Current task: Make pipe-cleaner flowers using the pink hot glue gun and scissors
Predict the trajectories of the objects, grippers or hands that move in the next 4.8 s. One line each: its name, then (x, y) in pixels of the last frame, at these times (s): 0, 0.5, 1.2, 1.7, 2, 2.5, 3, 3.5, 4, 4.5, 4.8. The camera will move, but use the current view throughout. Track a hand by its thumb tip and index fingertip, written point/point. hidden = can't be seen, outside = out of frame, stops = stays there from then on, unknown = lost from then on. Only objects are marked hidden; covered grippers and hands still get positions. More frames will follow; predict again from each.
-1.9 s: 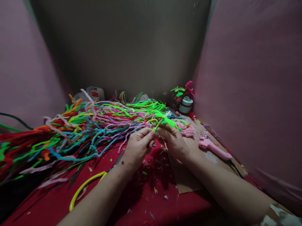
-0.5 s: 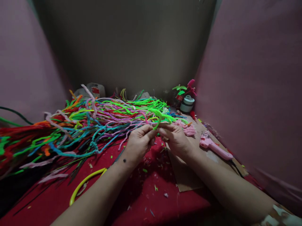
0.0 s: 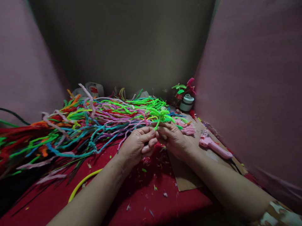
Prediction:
left hand: (158, 130)/(156, 136) (159, 135)/(158, 136) (154, 132)/(155, 138) (159, 130)/(154, 138) (157, 130)/(158, 137) (160, 135)/(157, 133) (158, 130)/(156, 137) (158, 129)/(158, 132) (158, 131)/(156, 137) (162, 135)/(160, 133) (156, 133)/(156, 139)
right hand: (157, 129)/(159, 131) (158, 127)/(157, 129) (157, 129)/(154, 129) (158, 127)/(160, 130) (160, 127)/(161, 133) (159, 125)/(160, 127) (158, 126)/(157, 129) (159, 126)/(158, 128) (161, 127)/(156, 127) (160, 125)/(156, 129) (158, 128)/(153, 129)

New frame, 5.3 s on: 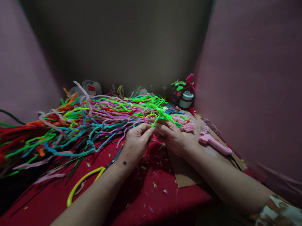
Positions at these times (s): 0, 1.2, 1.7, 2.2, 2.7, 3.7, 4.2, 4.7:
right hand: (156, 125)/(150, 124) (156, 125)/(153, 125) (157, 125)/(152, 127) (157, 124)/(154, 129) (157, 126)/(155, 129) (156, 125)/(155, 133) (156, 127)/(153, 126) (158, 125)/(151, 123)

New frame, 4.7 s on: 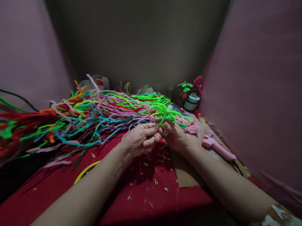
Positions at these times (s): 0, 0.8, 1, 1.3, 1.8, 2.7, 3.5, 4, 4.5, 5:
green pipe-cleaner flower with stem: (166, 114) (168, 116) (167, 116) (168, 116) (168, 116) (170, 115) (173, 114) (173, 114) (173, 114) (171, 115)
left hand: (161, 127)/(162, 132) (163, 127)/(164, 142) (167, 132)/(166, 134) (159, 132)/(159, 134) (162, 129)/(163, 134) (164, 127)/(163, 135) (160, 126)/(158, 123) (162, 127)/(156, 128) (163, 128)/(161, 128) (161, 130)/(159, 127)
right hand: (165, 123)/(157, 121) (163, 125)/(160, 125) (163, 124)/(158, 124) (161, 125)/(158, 125) (162, 124)/(157, 123) (162, 125)/(157, 123) (166, 120)/(161, 122) (165, 121)/(160, 123) (164, 121)/(160, 122) (164, 123)/(162, 126)

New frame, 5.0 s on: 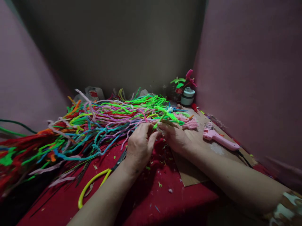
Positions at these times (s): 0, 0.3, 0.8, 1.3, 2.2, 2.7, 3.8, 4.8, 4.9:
green pipe-cleaner flower with stem: (165, 116) (160, 117) (159, 117) (158, 115) (159, 116) (160, 114) stops
left hand: (157, 131)/(155, 129) (152, 130)/(155, 131) (156, 127)/(151, 134) (155, 131)/(153, 132) (156, 131)/(154, 140) (159, 131)/(157, 137) (149, 127)/(152, 126) (150, 129)/(144, 128) (151, 128)/(145, 127)
right hand: (158, 124)/(157, 127) (155, 128)/(155, 131) (154, 127)/(151, 131) (155, 129)/(152, 130) (155, 127)/(156, 132) (156, 127)/(153, 129) (157, 124)/(158, 127) stops

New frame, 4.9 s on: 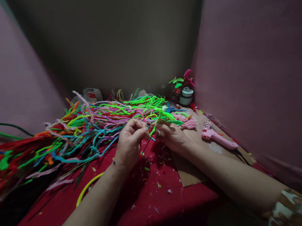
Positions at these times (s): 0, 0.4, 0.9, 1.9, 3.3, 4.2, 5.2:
left hand: (149, 129)/(143, 128) (145, 130)/(142, 128) (157, 132)/(155, 131) (156, 129)/(155, 133) (156, 130)/(157, 136) (155, 131)/(156, 136) (156, 129)/(157, 134)
right hand: (156, 125)/(158, 128) (156, 125)/(157, 129) (156, 125)/(156, 128) (155, 129)/(152, 126) (156, 128)/(156, 135) (154, 130)/(151, 130) (154, 128)/(149, 128)

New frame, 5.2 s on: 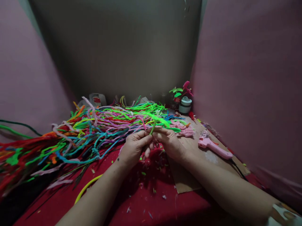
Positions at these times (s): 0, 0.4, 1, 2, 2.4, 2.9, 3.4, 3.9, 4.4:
right hand: (153, 135)/(148, 134) (153, 135)/(153, 138) (153, 133)/(152, 136) (152, 135)/(146, 133) (153, 134)/(150, 136) stops

